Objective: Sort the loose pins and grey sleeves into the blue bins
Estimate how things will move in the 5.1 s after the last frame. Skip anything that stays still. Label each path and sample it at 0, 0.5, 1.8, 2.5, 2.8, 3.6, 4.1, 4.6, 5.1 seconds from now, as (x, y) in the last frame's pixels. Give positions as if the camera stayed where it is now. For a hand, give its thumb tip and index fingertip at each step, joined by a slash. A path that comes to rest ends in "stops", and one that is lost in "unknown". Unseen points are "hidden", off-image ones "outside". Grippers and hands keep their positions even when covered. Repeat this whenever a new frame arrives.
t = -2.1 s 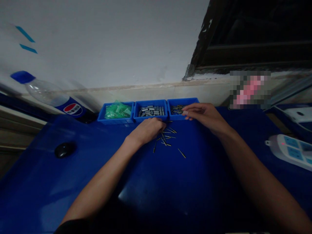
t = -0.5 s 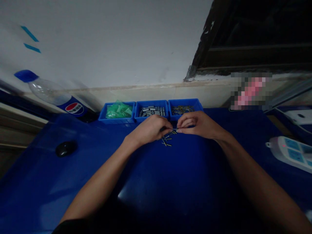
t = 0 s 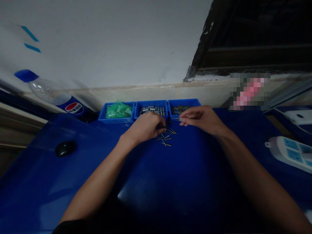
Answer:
left hand: (163, 130)/(165, 128) (152, 134)/(153, 138) (157, 142)/(160, 139) (155, 135)/(160, 134) (155, 136)/(159, 137) (168, 125)/(166, 125) (157, 128)/(161, 127) (154, 129)/(158, 130) (163, 125)/(172, 120)
right hand: (180, 121)/(179, 118) (181, 114)/(180, 112) (184, 110)/(185, 105) (178, 118)/(177, 116) (178, 119)/(177, 117) (173, 128)/(171, 123) (182, 112)/(183, 108) (183, 111)/(183, 108) (175, 123)/(173, 121)

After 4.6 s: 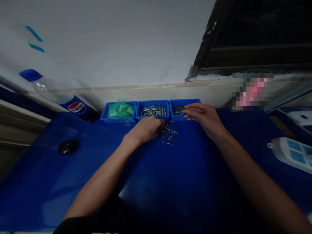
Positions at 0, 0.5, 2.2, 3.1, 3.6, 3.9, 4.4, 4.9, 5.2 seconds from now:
thin metal pin: hidden hidden hidden hidden hidden hidden (168, 125) (173, 124) (187, 109)
left hand: (155, 129)/(160, 130) (164, 125)/(173, 119) (166, 130)/(166, 128) (159, 131)/(160, 136) (168, 128)/(169, 129) (162, 137)/(160, 135) (162, 128)/(164, 129) (170, 124)/(170, 125) (161, 127)/(164, 128)
right hand: (185, 111)/(185, 108) (176, 123)/(175, 120) (222, 100)/(231, 88) (189, 141)/(175, 128) (191, 121)/(188, 118) (183, 135)/(178, 131) (176, 132)/(171, 127) (176, 125)/(175, 123) (188, 107)/(190, 100)

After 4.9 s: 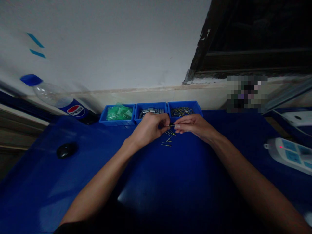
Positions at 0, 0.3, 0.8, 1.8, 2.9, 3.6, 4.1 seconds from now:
thin metal pin: (171, 126) (185, 112) hidden hidden hidden hidden hidden
left hand: (168, 127)/(168, 127) (160, 129)/(163, 130) (158, 128)/(161, 128) (161, 131)/(164, 135) (167, 128)/(169, 129) (166, 129)/(171, 130) (171, 127)/(170, 121)
right hand: (175, 128)/(173, 125) (186, 110)/(187, 103) (183, 114)/(183, 111) (188, 110)/(189, 106) (185, 116)/(184, 113) (186, 115)/(184, 111) (176, 128)/(173, 124)

